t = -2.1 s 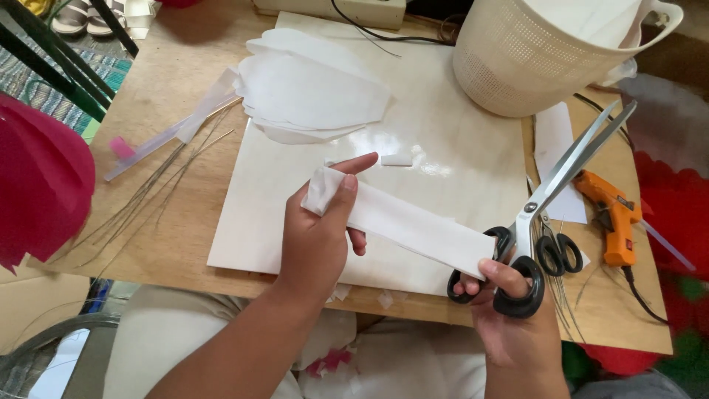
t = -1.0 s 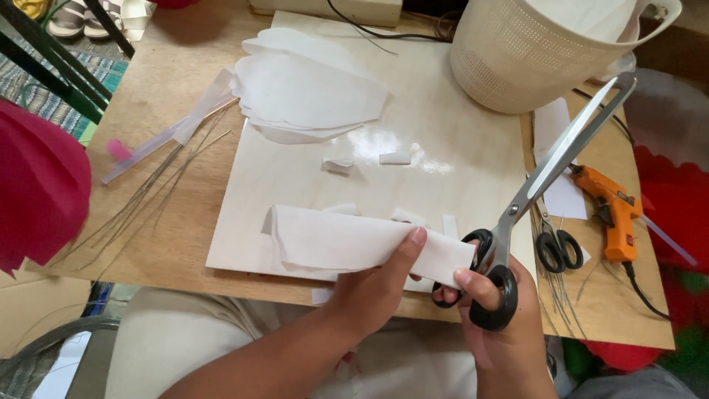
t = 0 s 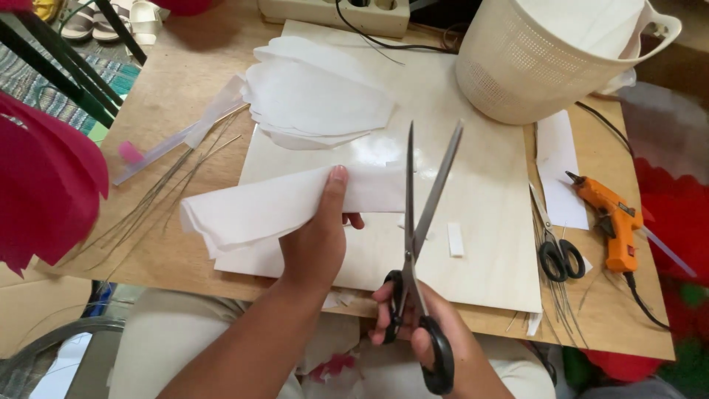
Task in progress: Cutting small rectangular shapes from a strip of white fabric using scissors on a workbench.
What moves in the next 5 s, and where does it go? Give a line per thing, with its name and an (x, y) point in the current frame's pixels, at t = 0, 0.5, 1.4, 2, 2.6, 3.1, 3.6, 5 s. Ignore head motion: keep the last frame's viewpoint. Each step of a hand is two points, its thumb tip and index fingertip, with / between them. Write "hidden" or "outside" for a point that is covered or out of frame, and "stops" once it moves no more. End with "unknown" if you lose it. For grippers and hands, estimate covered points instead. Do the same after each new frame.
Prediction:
large black-handled scissors: (410, 262) (399, 263) (401, 264) (409, 257) (409, 252) (391, 269) stops
folded white fabric strip: (295, 204) (311, 219) (309, 218) (322, 225) (321, 224) (312, 219) (325, 234) (319, 229)
left hand: (338, 171)/(353, 216) (361, 182)/(368, 227) (359, 181)/(364, 233) (373, 191)/(376, 243) (372, 191)/(373, 244) (360, 182)/(369, 217) (375, 189)/(393, 190) (369, 178)/(394, 175)
right hand: (416, 326)/(374, 298) (407, 330)/(374, 318) (397, 330)/(382, 325) (408, 318)/(382, 320) (396, 314)/(387, 319) (393, 332)/(361, 326) (390, 330)/(364, 325) (386, 329)/(371, 327)

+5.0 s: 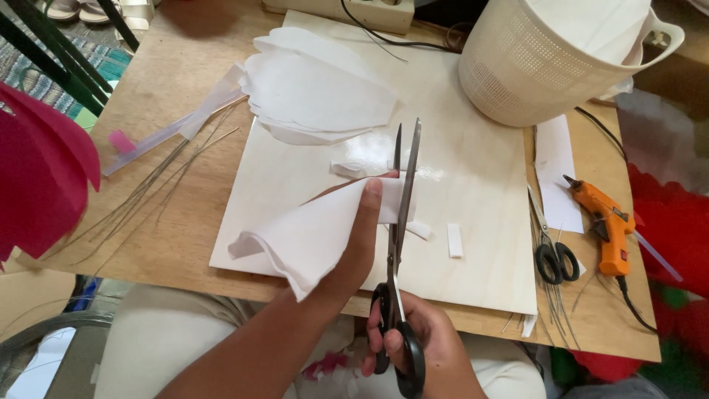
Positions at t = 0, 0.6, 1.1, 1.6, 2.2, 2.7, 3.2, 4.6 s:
large black-handled scissors: (393, 264) (394, 262) (402, 256) (421, 246) (512, 223) (514, 219) (513, 221) (480, 229)
folded white fabric strip: (321, 227) (317, 220) (325, 226) (314, 219) (388, 247) (408, 242) (414, 244) (437, 234)
left hand: (376, 177)/(399, 174) (373, 177)/(397, 163) (385, 185)/(413, 177) (376, 180)/(404, 173) (448, 244)/(476, 249) (419, 219)/(416, 241) (395, 199)/(370, 270) (410, 226)/(401, 204)
right hand: (388, 330)/(370, 327) (383, 327)/(373, 331) (393, 321)/(378, 322) (411, 302)/(386, 293) (451, 276)/(461, 255) (465, 277)/(467, 260) (476, 276)/(467, 262) (492, 272)/(472, 260)

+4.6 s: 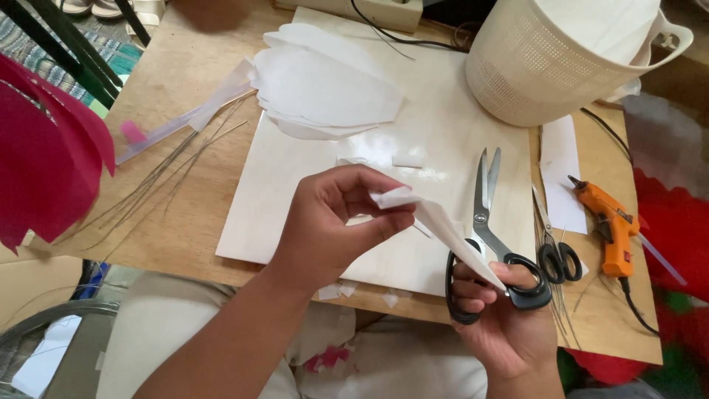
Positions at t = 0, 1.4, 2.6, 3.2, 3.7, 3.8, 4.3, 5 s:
large black-handled scissors: (483, 226) (494, 211) stops
folded white fabric strip: (441, 229) (436, 244) (451, 252) (453, 262) (444, 255) (439, 255) (436, 277) (405, 324)
left hand: (414, 220)/(406, 198) (405, 202)/(378, 213) (448, 254)/(450, 223) (446, 250)/(434, 246) (408, 228)/(391, 223) (402, 226)/(384, 223) (382, 267)/(371, 250) (354, 283)/(425, 233)
right hand: (494, 269)/(474, 257) (505, 263)/(516, 246) (472, 262)/(469, 265) (466, 267)/(472, 270) (476, 279)/(490, 269) (479, 280)/(496, 273) (487, 289)/(509, 289) (473, 328)/(479, 334)

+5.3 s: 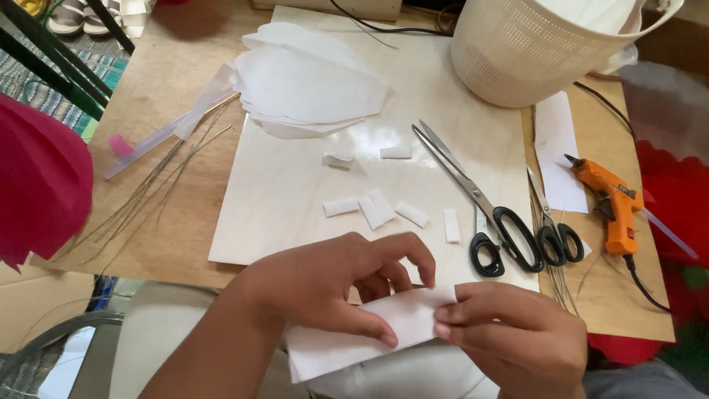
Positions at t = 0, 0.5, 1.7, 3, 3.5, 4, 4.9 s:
large black-handled scissors: (477, 197) (477, 197) (477, 197) (478, 250) (412, 291) (407, 276) (411, 278)
folded white fabric strip: (374, 328) (375, 330) (380, 303) (301, 247) (301, 254) (311, 259) (311, 256)
left hand: (395, 347)/(424, 285) (399, 344)/(422, 336) (397, 326)/(422, 314) (322, 262)/(341, 249) (320, 267)/(345, 249) (327, 272)/(359, 256) (330, 267)/(358, 251)
right hand: (433, 330)/(442, 335) (442, 325)/(454, 328) (480, 254)/(447, 248) (466, 358)/(429, 265) (402, 363)/(410, 347) (400, 357)/(420, 352) (398, 357)/(426, 353)

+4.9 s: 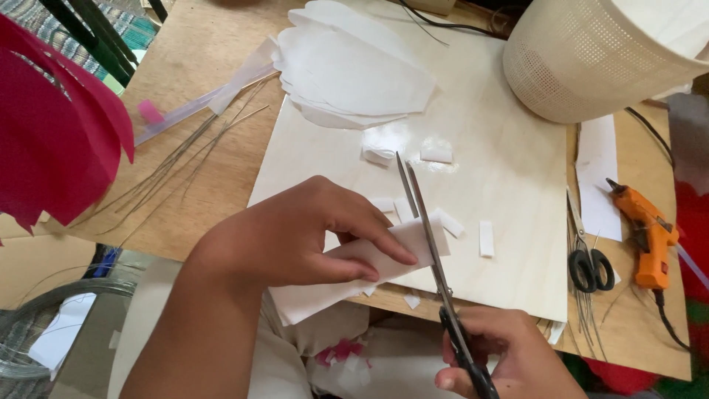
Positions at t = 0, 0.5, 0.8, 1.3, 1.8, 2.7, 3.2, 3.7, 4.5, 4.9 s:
large black-handled scissors: (444, 290) (445, 294) (442, 289) (455, 303) (441, 304) (431, 295) (430, 297) (432, 292) (472, 269) (497, 255)
folded white fabric strip: (357, 260) (361, 276) (361, 270) (356, 259) (351, 256) (355, 275) (353, 273) (358, 277) (369, 295) (385, 320)
left hand: (374, 274)/(409, 261) (382, 288)/(416, 281) (380, 283)/(418, 275) (374, 271)/(410, 262) (376, 265)/(409, 255) (375, 274)/(410, 269) (373, 271)/(408, 263) (381, 274)/(412, 268) (404, 293)/(433, 289) (421, 319)/(448, 325)
right hand: (426, 371)/(450, 368) (428, 368)/(442, 359) (425, 364)/(445, 361) (443, 365)/(439, 350) (434, 376)/(435, 362) (423, 372)/(440, 373) (418, 374)/(452, 375) (417, 368)/(448, 366) (440, 335)/(437, 322) (449, 310)/(452, 316)

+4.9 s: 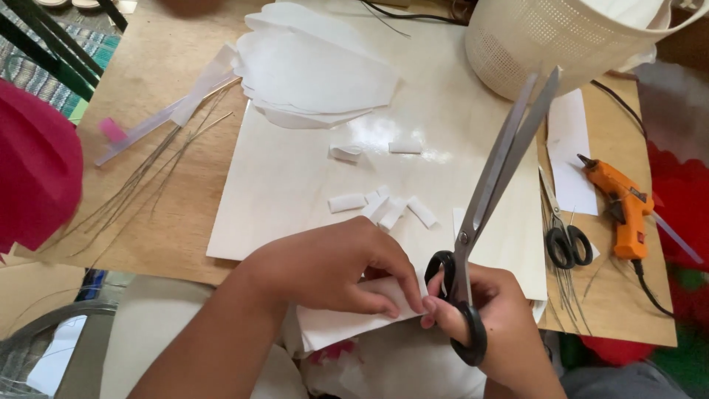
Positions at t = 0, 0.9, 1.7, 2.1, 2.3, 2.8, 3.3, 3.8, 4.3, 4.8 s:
large black-handled scissors: (464, 239) (497, 218) (475, 258) (496, 236) (504, 242) (496, 244) (458, 259) (417, 295) stops
folded white fabric strip: (360, 315) (394, 315) (353, 255) (384, 241) (425, 245) (431, 244) (361, 236) (353, 269) stops
left hand: (393, 310)/(418, 313) (415, 316)/(427, 316) (355, 279)/(374, 248) (382, 257)/(390, 229) (426, 259)/(434, 238) (434, 257)/(449, 233) (361, 241)/(389, 227) (337, 275)/(386, 276) stops
right hand: (424, 298)/(429, 304) (459, 285)/(461, 297) (479, 325)/(419, 268) (455, 316)/(424, 252) (435, 312)/(437, 266) (419, 301)/(437, 297) (452, 330)/(417, 295) (419, 372)/(445, 366) (420, 366)/(445, 362) (419, 371)/(453, 365)

